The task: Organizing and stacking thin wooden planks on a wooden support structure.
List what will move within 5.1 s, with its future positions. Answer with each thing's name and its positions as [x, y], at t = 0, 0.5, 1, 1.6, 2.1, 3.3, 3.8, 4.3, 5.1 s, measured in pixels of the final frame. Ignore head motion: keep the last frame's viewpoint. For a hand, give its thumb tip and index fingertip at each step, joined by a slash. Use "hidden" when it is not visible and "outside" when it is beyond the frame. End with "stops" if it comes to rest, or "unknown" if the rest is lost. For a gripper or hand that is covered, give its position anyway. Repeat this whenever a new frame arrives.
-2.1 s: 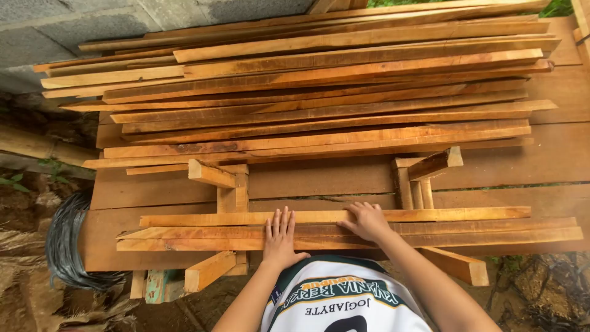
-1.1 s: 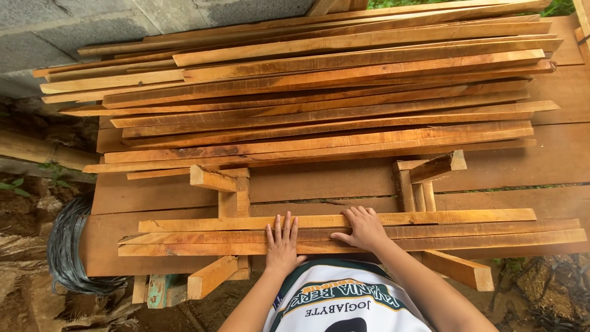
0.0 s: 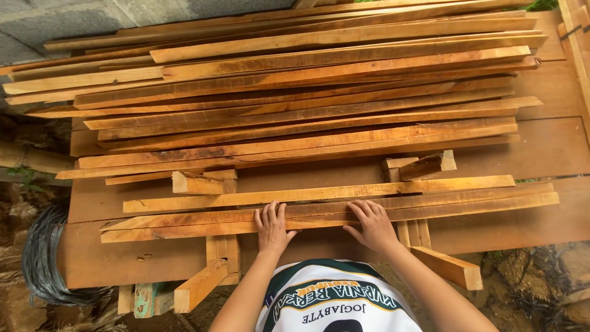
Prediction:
short yellow wooden plank: [319, 193] [319, 193] [319, 193] [319, 193] [319, 193] [319, 193] [319, 193] [319, 193] [323, 221]
orange-brown wooden plank: [327, 209] [330, 209] [329, 215] [331, 218] [334, 213] [330, 232] stops
orange wooden plank with dark knots: [330, 220] [332, 220] [332, 226] [334, 225] [342, 223] [333, 244] stops
left hand: [294, 232]/[283, 205] [295, 231]/[284, 205] [296, 237]/[282, 215] [291, 239]/[284, 224] [279, 238]/[286, 213] [286, 256]/[275, 228] [287, 260]/[275, 232] [290, 253]/[277, 231] [289, 247]/[272, 216]
right hand: [345, 227]/[348, 203] [346, 227]/[349, 200] [341, 236]/[347, 207] [347, 234]/[352, 217] [351, 226]/[348, 212] [334, 255]/[337, 226] [335, 258]/[337, 228] [336, 236]/[356, 234] [336, 219]/[341, 216]

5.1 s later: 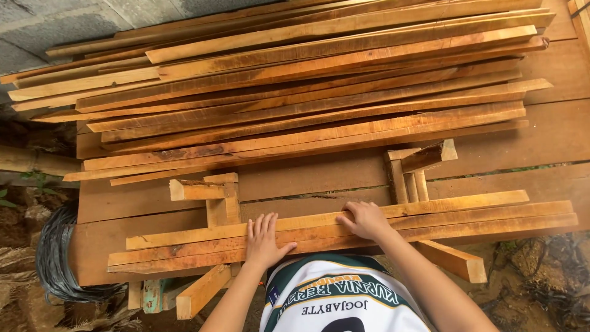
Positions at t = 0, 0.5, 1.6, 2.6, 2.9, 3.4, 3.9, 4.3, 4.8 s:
short yellow wooden plank: [327, 219] [328, 218] [329, 207] stops
light golden wooden plank: [339, 24] [339, 24] [339, 24] [339, 24] [339, 24] [339, 24] [325, 30] [304, 49] [309, 170]
left hand: [295, 245]/[277, 215] [302, 245]/[279, 217] [278, 174]/[262, 149] [269, 96]/[257, 79] [274, 79]/[254, 64] [275, 36]/[258, 19] [264, 35]/[251, 30] [270, 61]/[265, 22] [287, 184]/[270, 179]
right hand: [341, 217]/[346, 213] [331, 220]/[351, 217] [336, 157]/[347, 130] [338, 76]/[353, 49] [334, 75]/[352, 49] [357, 26]/[369, 4] [351, 22]/[364, 10] [315, 30]/[341, 28] [327, 177]/[342, 168]

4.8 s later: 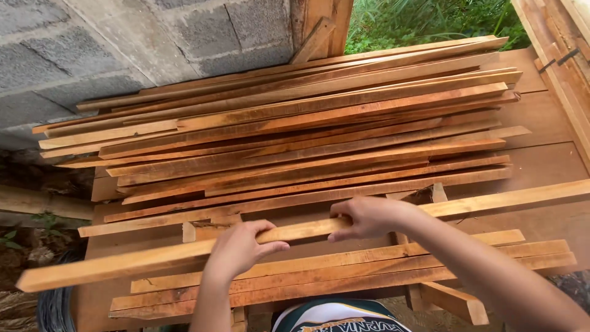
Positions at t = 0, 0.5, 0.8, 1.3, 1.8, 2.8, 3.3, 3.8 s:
light golden wooden plank: [312, 229] [316, 233] [319, 242] [324, 245] [328, 245] [330, 252] stops
left hand: [292, 248]/[275, 241] [289, 244]/[284, 232] [295, 259]/[284, 240] [315, 296]/[285, 254] [316, 296]/[285, 255] [312, 301]/[287, 254] [305, 304]/[300, 250] [304, 302]/[298, 250]
right hand: [330, 241]/[343, 230] [321, 240]/[325, 224] [322, 243]/[325, 235] [321, 255]/[336, 240] [318, 245]/[324, 230] [308, 255]/[333, 251] stops

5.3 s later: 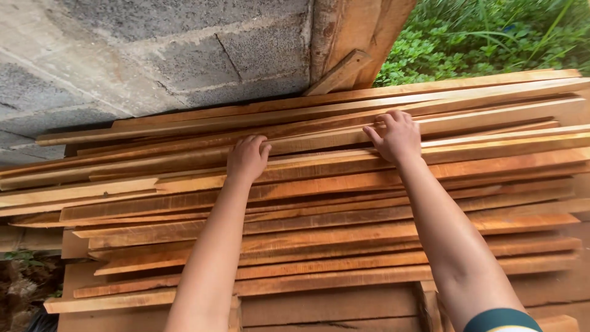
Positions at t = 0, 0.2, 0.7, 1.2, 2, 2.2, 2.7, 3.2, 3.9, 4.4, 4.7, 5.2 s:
pale tapered wooden plank: [309, 167] [309, 167] [314, 156] [315, 186] [311, 231] stops
long pale wooden plank: [318, 140] [318, 140] [318, 140] [318, 140] [315, 146] [317, 154] [320, 174] [316, 173] [333, 230] outside outside outside
long cream wooden plank with a knot: hidden hidden hidden [308, 171] [308, 171] [308, 171] [315, 180] [313, 180] [321, 232] [317, 273] stops
left hand: [268, 149]/[265, 140] [278, 160]/[264, 143] [277, 170]/[265, 160] [285, 200]/[276, 185] [290, 163]/[269, 148] [282, 165]/[269, 151] [273, 188]/[273, 170] [270, 191]/[272, 172] [279, 244]/[279, 226] outside/[291, 331] outside outside
right hand: [367, 129]/[379, 120] [358, 142]/[373, 121] [359, 155]/[371, 140] [366, 189]/[384, 172] [354, 150]/[369, 136] [358, 159]/[374, 144] [373, 180]/[374, 161] [366, 175]/[367, 163] [392, 242]/[397, 222] outside/[377, 329] outside outside

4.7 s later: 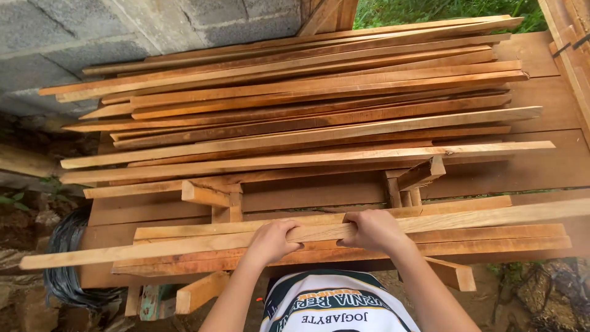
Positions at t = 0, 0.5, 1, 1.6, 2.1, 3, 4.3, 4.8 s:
long pale wooden plank: [321, 232] [323, 247] [321, 259] [316, 260] stops
left hand: [296, 248]/[299, 230] [300, 256]/[301, 245] [294, 267]/[294, 251] [295, 270]/[295, 253] [300, 272]/[296, 255] [300, 267]/[298, 256] [302, 269]/[304, 255] [312, 262]/[302, 243]
right hand: [342, 245]/[348, 228] [342, 255]/[343, 242] [337, 265]/[336, 246] [339, 267]/[336, 251] [334, 268]/[337, 253] [337, 264]/[338, 252] [329, 267]/[333, 254] [329, 257]/[335, 241]

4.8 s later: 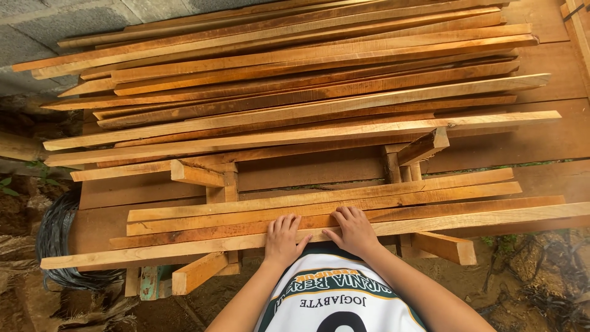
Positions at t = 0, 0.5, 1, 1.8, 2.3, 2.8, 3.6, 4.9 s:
orange-brown wooden plank: [332, 220] [330, 223] [330, 224] [323, 225] [312, 228] [316, 235] [319, 231] [308, 235]
light golden wooden plank: [320, 197] [320, 197] [320, 197] [320, 197] [320, 197] [320, 197] [321, 198] [312, 187]
left hand: [310, 236]/[300, 219] [298, 230]/[298, 222] [302, 234]/[302, 227] [301, 236]/[295, 223] [301, 242]/[301, 225] [294, 250]/[293, 234] [302, 247]/[302, 224] [306, 243]/[312, 231]
right hand: [326, 231]/[333, 215] [326, 226]/[334, 218] [324, 230]/[329, 219] [323, 230]/[327, 219] [329, 236]/[330, 220] [334, 247]/[329, 227] [310, 211]/[318, 195] [311, 218]/[316, 207]

